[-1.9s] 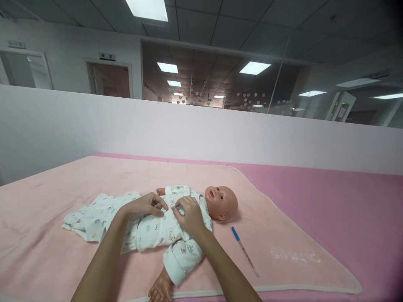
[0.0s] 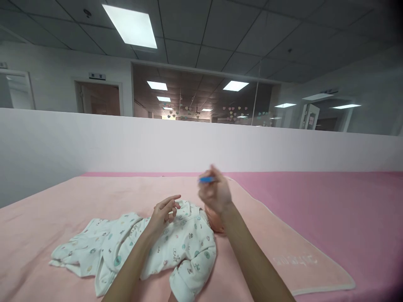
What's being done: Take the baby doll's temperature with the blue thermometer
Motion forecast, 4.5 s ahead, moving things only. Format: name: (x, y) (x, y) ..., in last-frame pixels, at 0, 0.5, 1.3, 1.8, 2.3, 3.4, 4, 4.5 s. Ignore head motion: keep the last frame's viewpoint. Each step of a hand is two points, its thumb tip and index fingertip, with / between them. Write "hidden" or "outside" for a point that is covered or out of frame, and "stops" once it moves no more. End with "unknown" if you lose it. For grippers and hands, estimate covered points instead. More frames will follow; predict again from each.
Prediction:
blue-tipped thermometer: (208, 180) (214, 203) (243, 256) (245, 256) stops
white patterned baby onesie: (154, 247) (154, 247) (153, 241) (150, 240) (152, 241) stops
left hand: (176, 199)/(180, 197) (178, 202)/(181, 204) (201, 216)/(199, 217) (198, 216)/(199, 217) (191, 216)/(194, 216) (192, 220)/(196, 215) (192, 222)/(197, 217) (193, 220)/(195, 220)
right hand: (211, 164)/(197, 184) (193, 195)/(185, 216) (244, 259)/(233, 251) (235, 237)/(221, 233) (197, 207)/(188, 202) (200, 214)/(192, 213) stops

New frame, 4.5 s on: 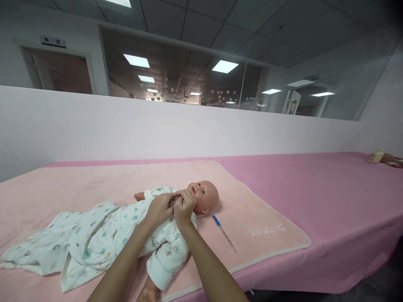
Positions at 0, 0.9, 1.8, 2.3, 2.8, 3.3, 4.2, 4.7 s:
white patterned baby onesie: (126, 231) (131, 238) stops
left hand: (174, 204)/(177, 204) (163, 212)/(161, 215) (164, 204)/(163, 206) (162, 202)/(163, 203) (163, 202)/(164, 204) (161, 201)/(164, 203) (162, 200)/(159, 210) (160, 201)/(145, 213)
right hand: (182, 199)/(173, 199) (168, 202)/(162, 202) (166, 207)/(158, 199) (165, 208)/(156, 197) (167, 208)/(157, 195) (165, 207)/(156, 198) (166, 205)/(158, 197) (167, 204)/(160, 204)

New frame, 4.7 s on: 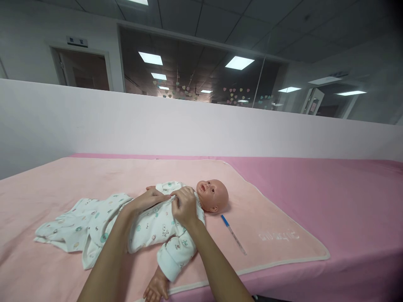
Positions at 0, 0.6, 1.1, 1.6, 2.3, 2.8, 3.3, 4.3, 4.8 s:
white patterned baby onesie: (145, 226) (141, 229) (139, 228) (139, 228) (139, 228) (139, 228) (139, 229) (126, 222) (128, 222)
left hand: (171, 196)/(157, 206) (156, 208)/(165, 202) (155, 201)/(163, 190) (154, 201)/(162, 189) (156, 201)/(163, 191) (156, 201)/(163, 192) (156, 202)/(162, 192) (187, 206)/(185, 197) (181, 189)/(177, 201)
right hand: (177, 200)/(171, 199) (176, 200)/(172, 202) (159, 207)/(154, 203) (158, 205)/(155, 206) (161, 204)/(156, 206) (158, 205)/(156, 200) (159, 204)/(159, 204) (188, 254)/(182, 251) (239, 249)/(242, 246)

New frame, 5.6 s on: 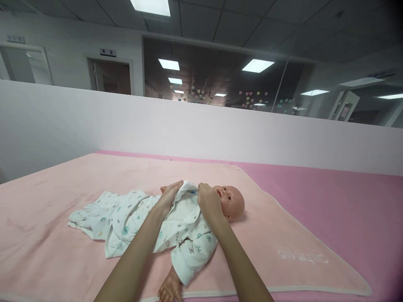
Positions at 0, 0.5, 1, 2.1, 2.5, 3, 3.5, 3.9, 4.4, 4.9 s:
white patterned baby onesie: (144, 218) (144, 219) (161, 228) (165, 231) stops
left hand: (185, 181)/(188, 185) (188, 183)/(191, 187) (181, 183)/(180, 175) (184, 204)/(181, 188) (190, 205)/(181, 187) stops
right hand: (203, 191)/(199, 193) (198, 194)/(195, 196) (199, 195)/(194, 197) (202, 201)/(193, 193) (222, 192)/(216, 195) (237, 182)/(230, 188) (235, 189)/(228, 184) (233, 190)/(226, 191) (235, 189)/(228, 184) (233, 189)/(227, 191)

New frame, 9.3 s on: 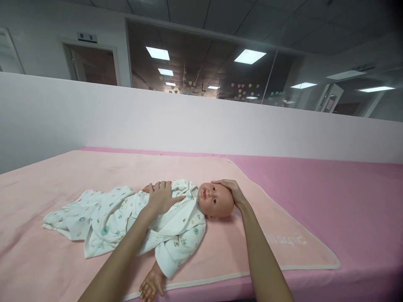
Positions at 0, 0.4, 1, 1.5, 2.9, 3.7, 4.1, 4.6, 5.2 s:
right hand: (220, 182)/(214, 183) (221, 180)/(215, 180) (220, 179)/(213, 181) (223, 177)/(220, 172) (225, 176)/(222, 174) (222, 178)/(217, 179) (220, 179)/(214, 182) (221, 178)/(217, 176) (220, 180)/(214, 183)

